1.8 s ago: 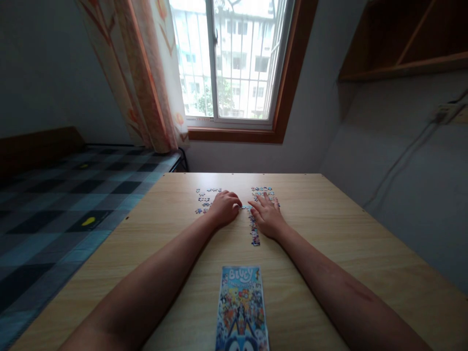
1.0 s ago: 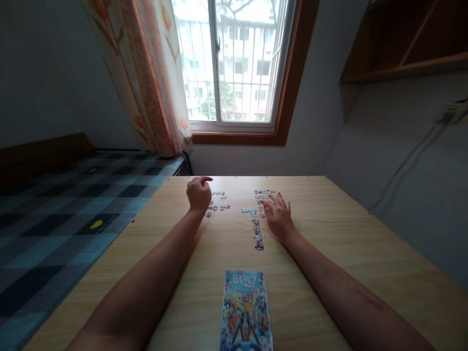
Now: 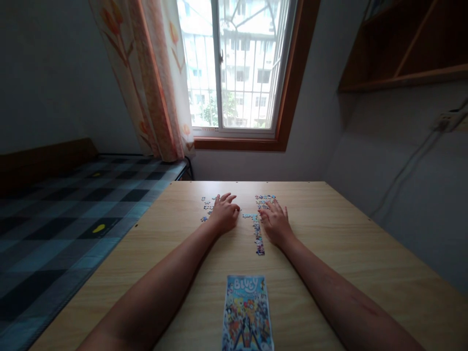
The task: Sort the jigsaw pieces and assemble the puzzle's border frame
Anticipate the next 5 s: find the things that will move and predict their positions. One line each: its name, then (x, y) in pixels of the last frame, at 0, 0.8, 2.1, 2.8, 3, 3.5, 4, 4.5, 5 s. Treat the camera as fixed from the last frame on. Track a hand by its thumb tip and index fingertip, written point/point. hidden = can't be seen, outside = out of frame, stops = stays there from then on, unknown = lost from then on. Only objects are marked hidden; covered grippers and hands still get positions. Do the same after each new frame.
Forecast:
left hand: (237, 211)/(240, 213) (238, 216)/(239, 219) (236, 215)/(237, 216) (238, 214)/(239, 215) (238, 214)/(239, 215) (238, 215)/(240, 214) (238, 217)/(241, 214) (241, 220)/(242, 221) (217, 200)/(218, 195)
right hand: (262, 213)/(258, 213) (261, 214)/(258, 214) (249, 220)/(244, 217) (248, 219)/(244, 218) (248, 220)/(244, 218) (264, 210)/(257, 209) stops

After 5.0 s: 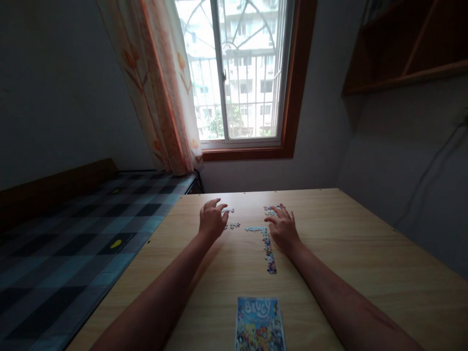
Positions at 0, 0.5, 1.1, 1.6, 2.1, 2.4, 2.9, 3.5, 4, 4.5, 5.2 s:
light blue jigsaw edge piece: (223, 210) (223, 210) (223, 209) (233, 205) (243, 227) (244, 228) (244, 227) (244, 228) hidden hidden hidden
left hand: (226, 212)/(227, 207) (216, 206)/(218, 205) (220, 211)/(222, 211) (231, 208)/(231, 208) (242, 226)/(244, 226) (243, 226)/(245, 226) (242, 226)/(245, 227) (243, 227)/(246, 228) (243, 227)/(243, 234) (244, 228)/(243, 234) (240, 231)/(240, 234)
right hand: (271, 224)/(264, 222) (270, 223)/(263, 222) (270, 223)/(262, 221) (269, 224)/(261, 222) (260, 232)/(252, 226) (259, 233)/(252, 228) stops

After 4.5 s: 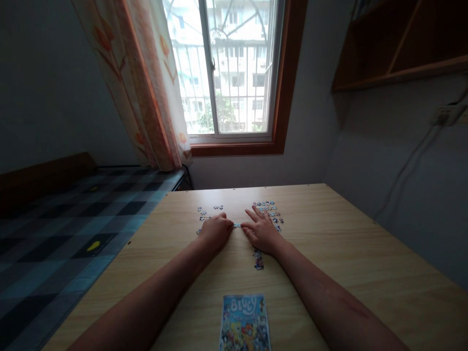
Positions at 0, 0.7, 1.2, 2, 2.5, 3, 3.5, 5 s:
left hand: (232, 226)/(231, 232) (228, 229)/(228, 232) (233, 229)/(232, 234) (204, 202)/(207, 209) (178, 208)/(183, 211) (186, 215)/(190, 211) stops
right hand: (244, 230)/(240, 228) (244, 230)/(240, 228) (255, 218)/(248, 216) (268, 211)/(261, 211) (272, 212)/(272, 222) (275, 214)/(283, 224) (274, 213)/(280, 225) (269, 213)/(275, 225)

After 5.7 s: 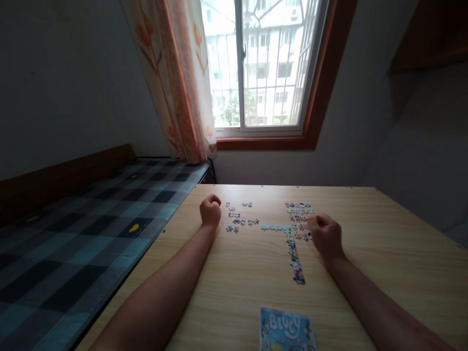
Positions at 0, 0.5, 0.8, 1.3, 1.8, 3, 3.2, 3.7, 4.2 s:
left hand: (216, 207)/(220, 205) (217, 202)/(223, 202) (214, 200)/(220, 197) (217, 203)/(223, 200) (215, 206)/(222, 198) (221, 206)/(221, 205) (222, 205)/(220, 206) (220, 200)/(220, 199) (212, 197)/(214, 197)
right hand: (310, 216)/(316, 230) (310, 216)/(317, 230) (310, 215)/(317, 230) (309, 215)/(317, 229) (309, 215)/(316, 229) (308, 214)/(315, 228) (308, 214)/(316, 228) (307, 213)/(316, 228) (297, 216)/(303, 230)

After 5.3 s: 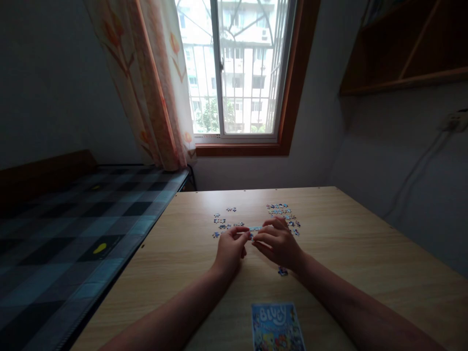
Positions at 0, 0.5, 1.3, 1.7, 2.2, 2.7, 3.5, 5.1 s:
left hand: (252, 233)/(249, 232) (252, 234)/(250, 232) (244, 240)/(248, 241) (244, 239)/(246, 241) (244, 240)/(246, 232) (244, 239)/(247, 230) (241, 241)/(248, 235) (219, 224)/(225, 225)
right hand: (255, 241)/(254, 243) (256, 239)/(253, 242) (258, 229)/(255, 232) (254, 230)/(251, 233) (252, 233)/(249, 236) (253, 232)/(251, 235) (259, 227)/(251, 225) (261, 222)/(265, 231)

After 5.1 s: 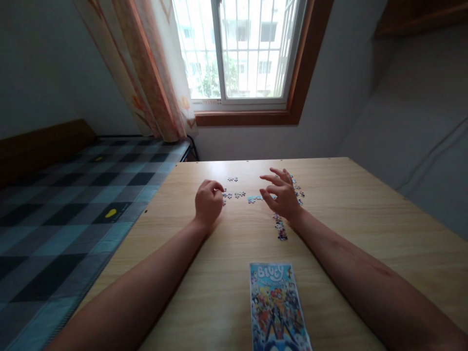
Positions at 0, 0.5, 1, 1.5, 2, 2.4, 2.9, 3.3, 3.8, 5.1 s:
small multicolored jigsaw piece: (216, 185) (216, 185) (216, 185) (216, 185) (216, 185) (216, 185) (227, 196) (237, 207) (253, 223) (251, 216)
left hand: (217, 192)/(223, 193) (208, 190)/(217, 187) (200, 187)/(207, 184) (201, 189)/(205, 187) (202, 188)/(207, 185) (211, 186)/(215, 185) (207, 187)/(207, 193) (214, 207)/(203, 208) (246, 224)/(253, 226) (245, 215)/(249, 215)
right hand: (261, 190)/(265, 200) (262, 189)/(261, 198) (264, 189)/(263, 203) (264, 190)/(263, 203) (264, 190)/(261, 201) (265, 190)/(261, 199) (265, 190)/(262, 199) (264, 190)/(263, 200) (263, 189)/(263, 201) (254, 204)/(258, 210)

